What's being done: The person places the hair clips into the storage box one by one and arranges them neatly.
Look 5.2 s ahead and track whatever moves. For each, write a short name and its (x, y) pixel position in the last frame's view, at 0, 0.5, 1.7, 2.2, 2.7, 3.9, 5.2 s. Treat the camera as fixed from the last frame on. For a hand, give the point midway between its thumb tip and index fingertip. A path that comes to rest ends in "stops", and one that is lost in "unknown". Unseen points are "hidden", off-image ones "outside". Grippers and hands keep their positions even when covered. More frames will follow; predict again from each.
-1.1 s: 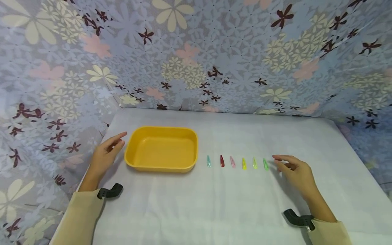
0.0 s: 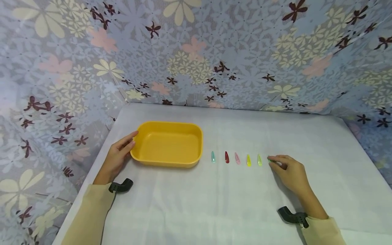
green hair clip: (271, 161) (270, 161) (258, 153) (236, 141) (204, 136) (144, 145) (144, 149)
right hand: (273, 160) (273, 159) (262, 149) (240, 138) (209, 133) (150, 140) (174, 123)

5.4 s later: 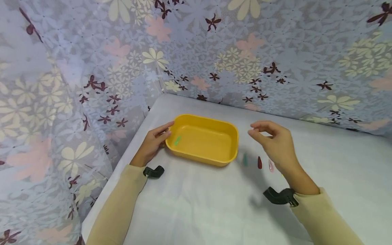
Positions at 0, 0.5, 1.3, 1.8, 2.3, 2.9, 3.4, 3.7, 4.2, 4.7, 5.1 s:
pale lime hair clip: (296, 172) (296, 172) (296, 171) (296, 171) (298, 170) (295, 166) (284, 154) (264, 145) (226, 138) (203, 140) (190, 143)
right hand: (253, 128) (302, 154) (300, 169) (299, 169) (301, 167) (299, 162) (288, 151) (268, 142) (228, 135) (206, 137) (195, 141)

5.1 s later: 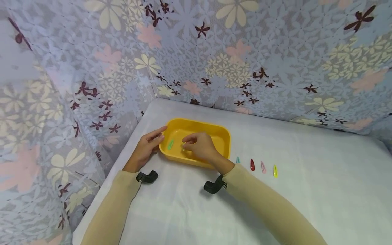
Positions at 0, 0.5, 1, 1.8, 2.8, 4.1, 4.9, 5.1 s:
yellow hair clip: (276, 171) (276, 171) (276, 171) (276, 171) (276, 176) (278, 176) (275, 168) (269, 163)
right hand: (188, 144) (181, 146) (184, 145) (265, 141) (279, 174) (282, 172) (280, 164) (273, 159)

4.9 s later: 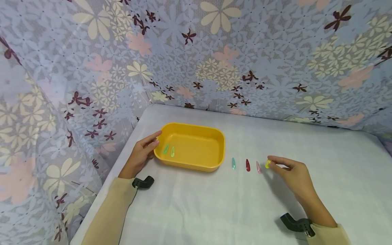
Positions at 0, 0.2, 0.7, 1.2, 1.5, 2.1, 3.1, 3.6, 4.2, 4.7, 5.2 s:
yellow hair clip: (268, 164) (261, 159) (231, 148) (196, 143) (185, 147) (179, 151) stops
right hand: (272, 159) (265, 155) (235, 145) (200, 141) (189, 145) (183, 149) (247, 130) (264, 159) (261, 165) stops

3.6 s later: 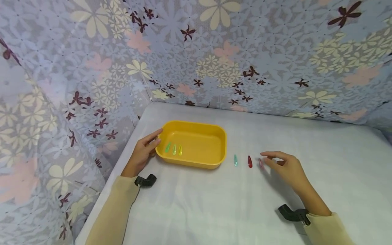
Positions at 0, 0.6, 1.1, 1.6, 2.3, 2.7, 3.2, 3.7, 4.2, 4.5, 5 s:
pink hair clip: (261, 164) (260, 163) (261, 163) (261, 163) (261, 163) (259, 160) (234, 145) (197, 143) (185, 150) stops
right hand: (266, 156) (263, 162) (263, 162) (264, 161) (264, 159) (262, 157) (236, 142) (200, 141) (188, 149) (188, 150) (198, 133)

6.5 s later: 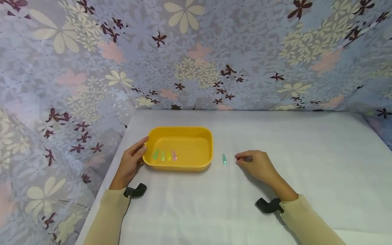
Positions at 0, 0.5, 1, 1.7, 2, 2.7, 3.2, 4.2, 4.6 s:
dark red hair clip: (238, 159) (238, 159) (238, 158) (210, 140) (191, 144) (179, 153) stops
right hand: (241, 159) (241, 158) (242, 156) (213, 137) (194, 142) (183, 152) (185, 153) (218, 131) (234, 153)

